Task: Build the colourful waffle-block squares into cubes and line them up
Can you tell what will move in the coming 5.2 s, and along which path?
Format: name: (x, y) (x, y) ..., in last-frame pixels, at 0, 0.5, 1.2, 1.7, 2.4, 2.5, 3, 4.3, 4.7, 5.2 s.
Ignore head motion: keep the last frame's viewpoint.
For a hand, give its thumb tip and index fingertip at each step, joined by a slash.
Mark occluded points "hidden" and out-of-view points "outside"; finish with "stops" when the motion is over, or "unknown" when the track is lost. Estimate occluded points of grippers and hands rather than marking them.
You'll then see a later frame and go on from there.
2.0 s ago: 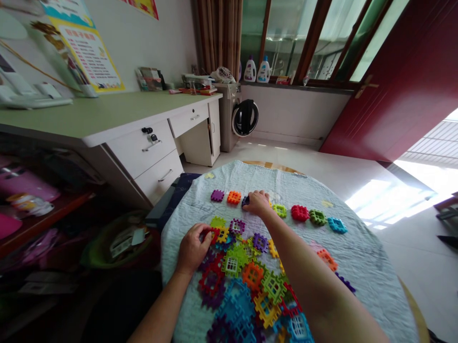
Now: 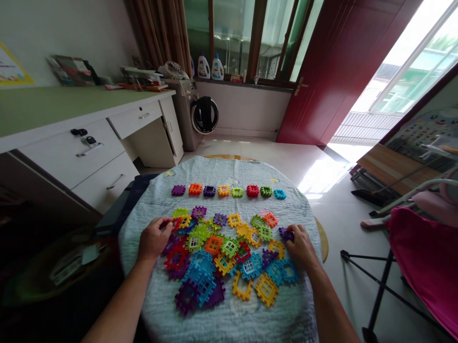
dark purple waffle square: (286, 234) (286, 236) (236, 216) (221, 219) (218, 218) (218, 211) (206, 188) stops
right hand: (293, 240)/(288, 232) (287, 242)/(283, 227) (233, 222)/(232, 213) (218, 226)/(220, 217) (218, 225)/(220, 216) (216, 218)/(218, 209) (207, 193)/(209, 185) (216, 194)/(220, 179) (278, 215)/(282, 209) (282, 221)/(282, 219)

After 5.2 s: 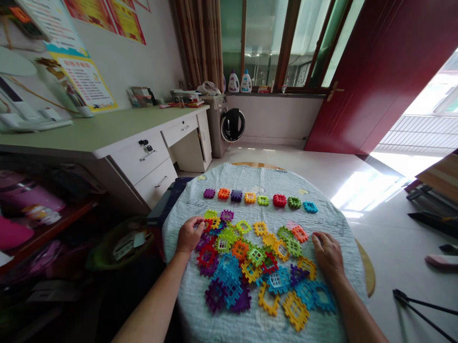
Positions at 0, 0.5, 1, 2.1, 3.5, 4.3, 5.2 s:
purple window square: (227, 216) (227, 216) (227, 216) (228, 214) (238, 214) (238, 214) (233, 207)
purple waffle square: hidden hidden (200, 243) hidden (201, 239) (228, 213) hidden
left hand: (203, 223)/(205, 221) (203, 222)/(204, 222) (204, 224)/(205, 221) (225, 221)/(227, 214) (199, 244)/(203, 230) (227, 221)/(232, 206) (229, 214)/(231, 205)
right hand: (314, 236)/(312, 235) (308, 239)/(308, 235) (308, 239)/(308, 236) (309, 238)/(309, 235) (309, 239)/(309, 235) (309, 239)/(309, 235) (304, 233)/(303, 230)

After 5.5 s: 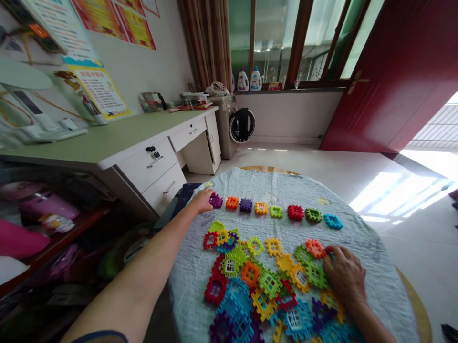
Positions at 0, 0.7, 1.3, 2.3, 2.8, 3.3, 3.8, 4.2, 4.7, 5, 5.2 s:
purple window square: (233, 213) (218, 201) stops

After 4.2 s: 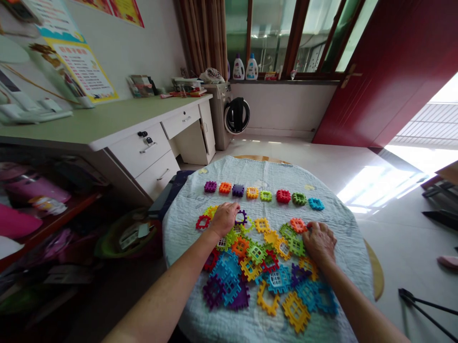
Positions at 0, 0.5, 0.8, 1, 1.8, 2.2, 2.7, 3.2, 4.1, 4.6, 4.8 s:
yellow open frame square: (268, 298) (268, 298) (268, 298) (268, 298) (268, 298) (268, 298) (260, 287) (259, 287) (262, 274) stops
yellow window square: (296, 312) (296, 312) (296, 312) (296, 312) (296, 312) (294, 301) (282, 280) (279, 286) hidden hidden (291, 288)
light blue waffle square: (227, 266) (227, 266) (227, 266) (227, 266) (228, 255) (230, 254) (230, 251) (231, 251) (233, 241) stops
solid purple waffle square: (240, 297) (240, 297) (240, 297) (240, 297) (242, 277) (243, 277) (241, 272) (241, 271) (246, 263) stops
left hand: (237, 211)/(239, 210) (220, 268)/(220, 258) (218, 276)/(218, 265) (215, 261)/(216, 249) (231, 271)/(224, 239) (239, 290)/(231, 245) (237, 281)/(228, 246) (237, 280)/(230, 245) (213, 233)/(210, 220) (212, 232)/(210, 223) (212, 232)/(209, 224)
right hand: (307, 231)/(308, 227) (307, 232)/(308, 227) (306, 231)/(308, 227) (307, 231)/(308, 227) (313, 271)/(314, 250) (287, 307)/(291, 268) (274, 280)/(277, 256) (267, 293)/(272, 257) (266, 256)/(262, 250) (265, 246)/(260, 242) (303, 241)/(302, 233)

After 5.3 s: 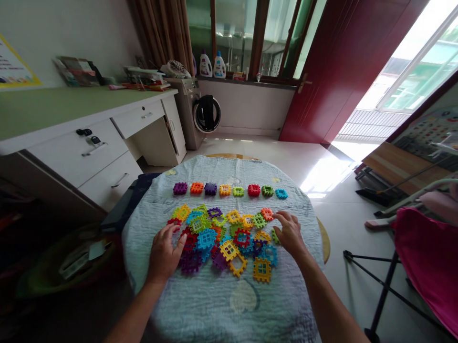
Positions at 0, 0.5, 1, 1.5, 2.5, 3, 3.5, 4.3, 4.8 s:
green window square: hidden (259, 221) (278, 235) (279, 236) (267, 189) stops
orange waffle square: (267, 214) (267, 214) (267, 214) (267, 214) (267, 214) (267, 214) (267, 214) (275, 216) (276, 218)
left hand: (184, 235)/(180, 228) (184, 234)/(179, 228) (184, 235)/(180, 228) (184, 235)/(180, 228) (182, 222)/(178, 216) (183, 222)/(179, 218) (183, 222)/(178, 218) (181, 221)/(178, 217) (180, 226)/(179, 218)
right hand: (277, 228)/(271, 217) (264, 227)/(254, 213) (285, 243)/(273, 229) (285, 245)/(273, 228) (272, 193)/(267, 183) (270, 195)/(264, 184) (273, 224)/(264, 208) (276, 220)/(272, 211) (238, 251)/(232, 241)

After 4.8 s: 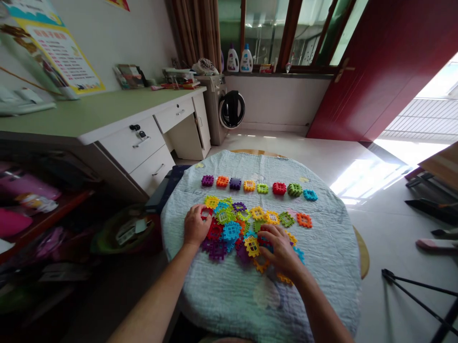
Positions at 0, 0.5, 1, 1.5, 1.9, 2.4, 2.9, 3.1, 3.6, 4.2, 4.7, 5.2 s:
yellow waffle square: hidden hidden hidden hidden hidden hidden hidden (294, 231) (289, 218) (270, 209) (270, 208) (255, 184)
right hand: (263, 247)/(257, 237) (259, 254)/(253, 244) (265, 247)/(261, 230) (291, 232)/(288, 223) (277, 223)/(270, 216) (283, 209)/(282, 202) (277, 208)/(277, 198) (287, 220)/(288, 216) (285, 222)/(287, 211) (269, 213)/(271, 207) (268, 212)/(271, 206) (255, 191)/(254, 181)

